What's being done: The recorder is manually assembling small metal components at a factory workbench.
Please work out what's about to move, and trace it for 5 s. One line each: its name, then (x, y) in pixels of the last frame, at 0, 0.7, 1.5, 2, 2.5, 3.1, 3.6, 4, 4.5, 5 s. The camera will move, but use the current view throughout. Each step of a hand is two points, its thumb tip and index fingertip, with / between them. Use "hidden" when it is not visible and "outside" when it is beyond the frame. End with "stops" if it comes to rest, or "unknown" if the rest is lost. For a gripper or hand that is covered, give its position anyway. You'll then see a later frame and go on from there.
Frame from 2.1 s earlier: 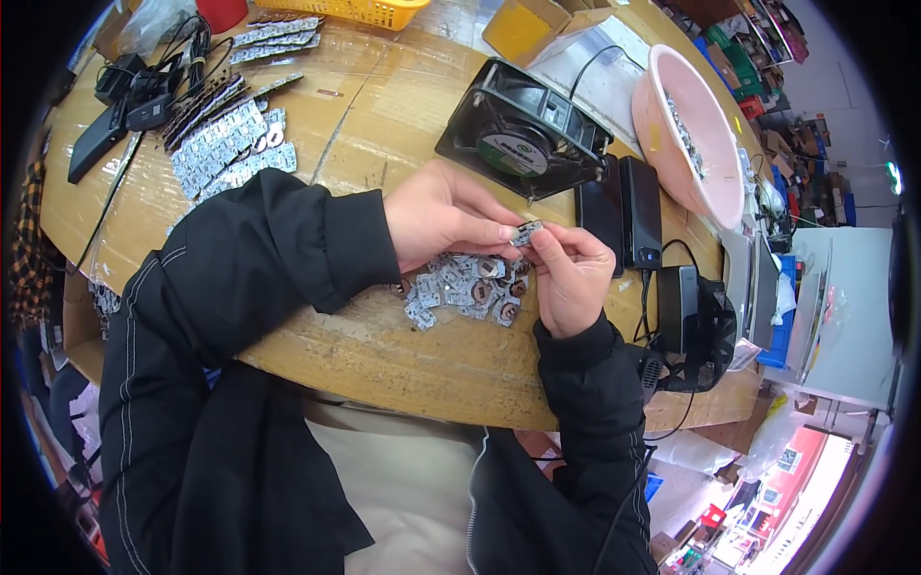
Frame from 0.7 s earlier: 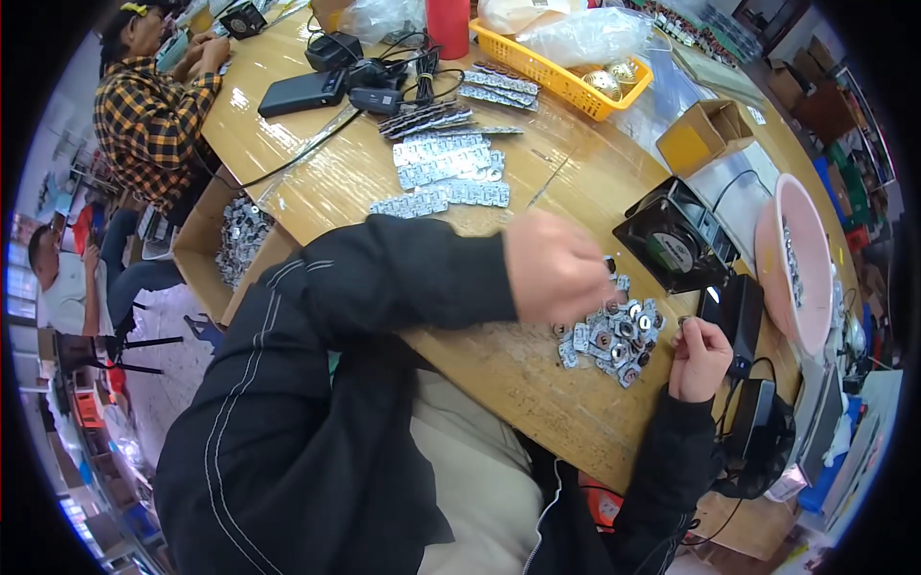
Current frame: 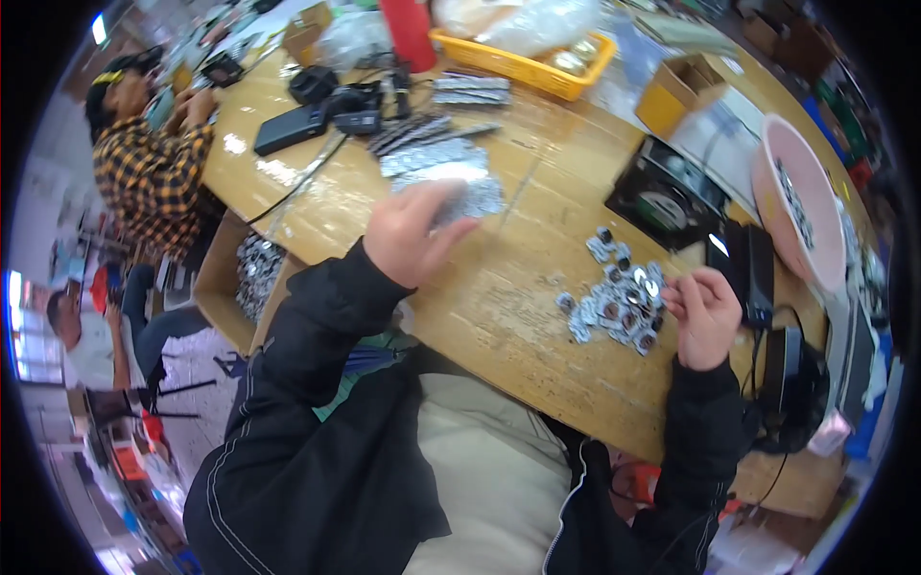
strip of small silver circuit boards: (468, 201) (600, 237) (620, 246) (611, 269) (620, 269) (617, 274) (616, 279) (614, 294) (628, 291) (641, 289)
small silver circuit board piece: (669, 285) (647, 286) hidden hidden hidden hidden hidden hidden hidden hidden
left hand: (470, 225)/(459, 189) (600, 255)/(614, 238) (624, 256)/(625, 242) (625, 274)/(620, 271) (620, 273)/(629, 260) (619, 274)/(634, 262) (609, 276)/(629, 265) (610, 288)/(630, 278) (616, 290)/(637, 279) (607, 300)/(637, 284)
right hand: (680, 276)/(683, 269) (650, 294)/(650, 282) (662, 279)/(662, 266) (660, 286)/(657, 272) (654, 288)/(660, 272) (650, 282)/(649, 271) (658, 300)/(667, 285) (653, 310)/(656, 298) (652, 303)/(662, 294) (651, 297)/(656, 290)

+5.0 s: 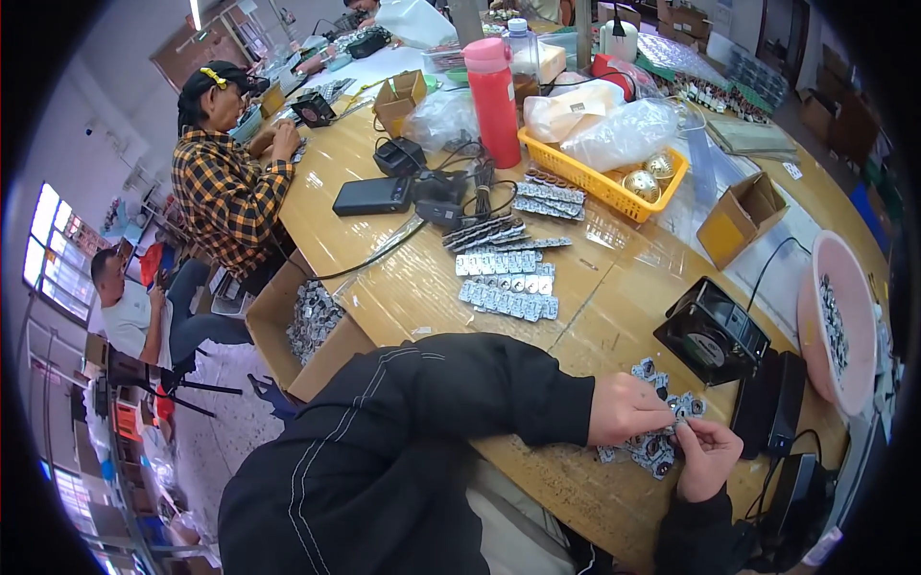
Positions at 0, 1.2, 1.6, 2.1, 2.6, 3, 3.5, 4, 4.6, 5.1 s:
strip of small silver circuit boards: (673, 417) (662, 421) (662, 399) (665, 394) (657, 406) (649, 429) (656, 416) (652, 418) (654, 415) (665, 417)
left hand: (638, 428)/(668, 420) (650, 417)/(672, 414) (655, 405)/(672, 397) (654, 397)/(669, 390) (654, 420)/(676, 399) (644, 435)/(668, 426) (651, 426)/(673, 412) (650, 416)/(661, 409) (647, 416)/(662, 410) (649, 409)/(672, 407)
right hand: (680, 428)/(687, 422) (677, 441)/(682, 430) (711, 416)/(713, 404) (675, 422)/(681, 408) (677, 421)/(673, 415) (665, 437)/(662, 435) (675, 429)/(674, 427) (670, 437)/(675, 426) (678, 430)/(680, 416) (688, 422)/(691, 407)

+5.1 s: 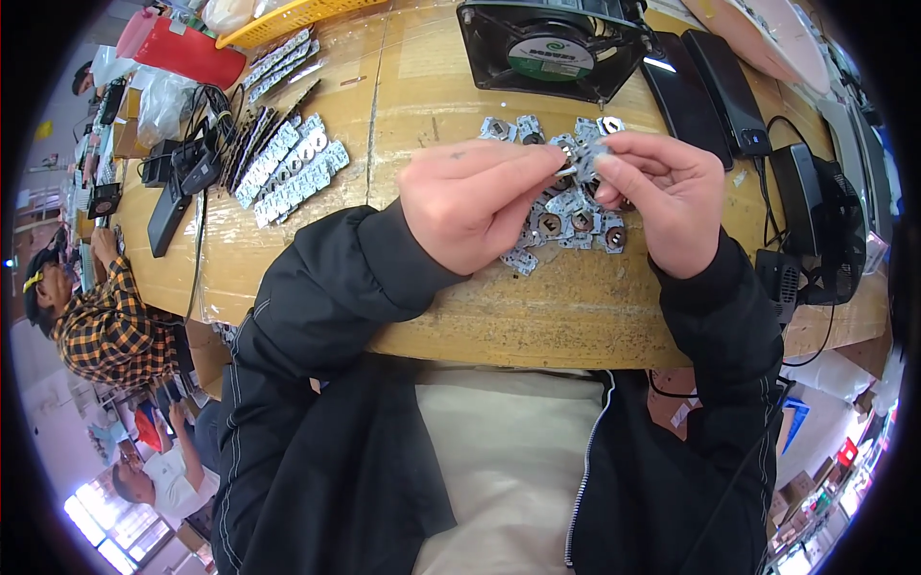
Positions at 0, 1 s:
strip of small silver circuit boards: (561, 171) (542, 165)
right hand: (605, 161)/(595, 139) (599, 186)/(590, 169)

